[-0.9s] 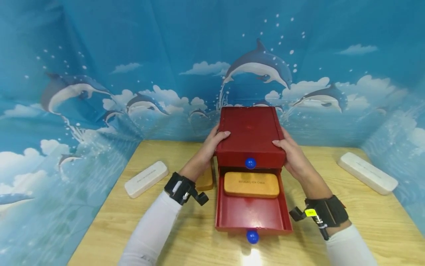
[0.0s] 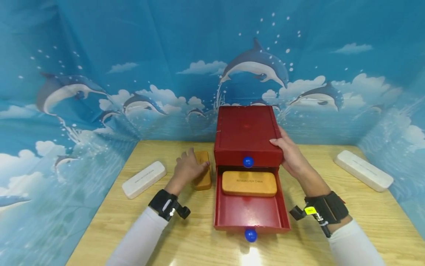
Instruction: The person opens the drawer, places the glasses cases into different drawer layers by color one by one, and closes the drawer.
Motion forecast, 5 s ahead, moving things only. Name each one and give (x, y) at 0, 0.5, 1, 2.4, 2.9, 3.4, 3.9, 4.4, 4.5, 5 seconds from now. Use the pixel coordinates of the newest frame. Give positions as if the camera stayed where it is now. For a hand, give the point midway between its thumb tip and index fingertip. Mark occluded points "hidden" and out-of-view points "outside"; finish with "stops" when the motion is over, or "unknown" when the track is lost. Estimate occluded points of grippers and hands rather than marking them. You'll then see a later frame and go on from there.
yellow glasses case: (203, 171) (204, 169) (205, 169) (192, 158) (200, 158) (217, 165) (247, 179) (258, 190) (259, 193) (259, 206)
left hand: (199, 155) (203, 165) (203, 165) (191, 153) (196, 157) (214, 170) (245, 185) (256, 192) (258, 195) (261, 206)

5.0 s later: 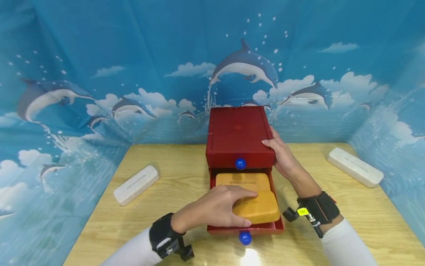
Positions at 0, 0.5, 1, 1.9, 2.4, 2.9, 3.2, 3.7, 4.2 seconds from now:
yellow glasses case: (251, 208) (248, 211) (245, 211) stops
left hand: (254, 208) (250, 218) (241, 225) (240, 225) (243, 218) (253, 233) (255, 249) outside (251, 254)

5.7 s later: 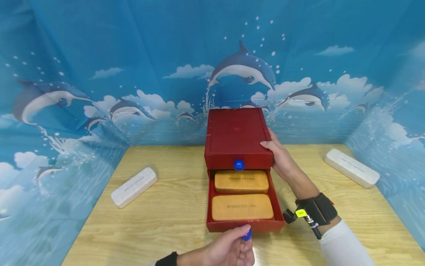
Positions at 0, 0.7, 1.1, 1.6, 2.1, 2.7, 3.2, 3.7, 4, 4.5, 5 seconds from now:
yellow glasses case: (242, 207) (240, 195) (239, 188) (239, 179) (238, 175) hidden hidden hidden hidden hidden hidden
red drawer with blue knob: (245, 225) (242, 211) (242, 205) (242, 194) (239, 186) (239, 180) (238, 178) stops
left hand: (246, 239) (238, 223) (239, 214) (239, 202) (237, 193) (236, 185) (235, 183) (239, 182) (242, 183) (237, 193) (235, 195)

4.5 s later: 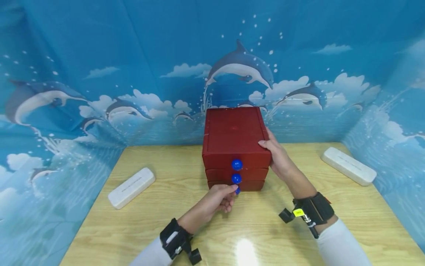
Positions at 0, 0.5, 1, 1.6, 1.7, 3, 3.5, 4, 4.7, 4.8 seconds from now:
red drawer with blue knob: (236, 186) (236, 187) (237, 186) (237, 186) (237, 186) (239, 203) (241, 210) (241, 221) (242, 230) (242, 230)
left hand: (235, 193) (233, 195) (237, 193) (238, 191) (238, 192) (241, 211) (242, 220) (242, 231) (243, 241) (243, 242)

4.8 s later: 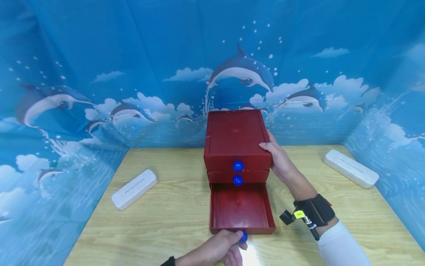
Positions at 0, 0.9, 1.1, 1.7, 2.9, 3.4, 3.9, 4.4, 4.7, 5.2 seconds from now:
white glasses case: (135, 189) (135, 189) (135, 189) (135, 189) (135, 189) (135, 188) (136, 188) (138, 187) (138, 188) (144, 189)
left hand: (244, 243) (243, 253) (234, 261) (203, 217) (151, 176) (147, 179) (146, 177) (146, 176) (146, 178) (150, 178)

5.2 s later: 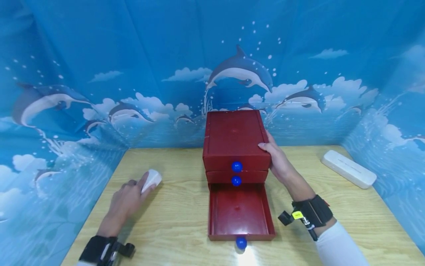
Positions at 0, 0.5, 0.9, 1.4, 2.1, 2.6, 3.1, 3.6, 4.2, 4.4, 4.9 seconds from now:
white glasses case: (142, 189) (158, 191) (168, 192) (189, 197) (217, 201) (237, 205) (240, 206) (237, 202) (235, 197) stops
left hand: (149, 179) (163, 181) (176, 185) (195, 191) (225, 199) (246, 205) (251, 207) (249, 203) (248, 198) stops

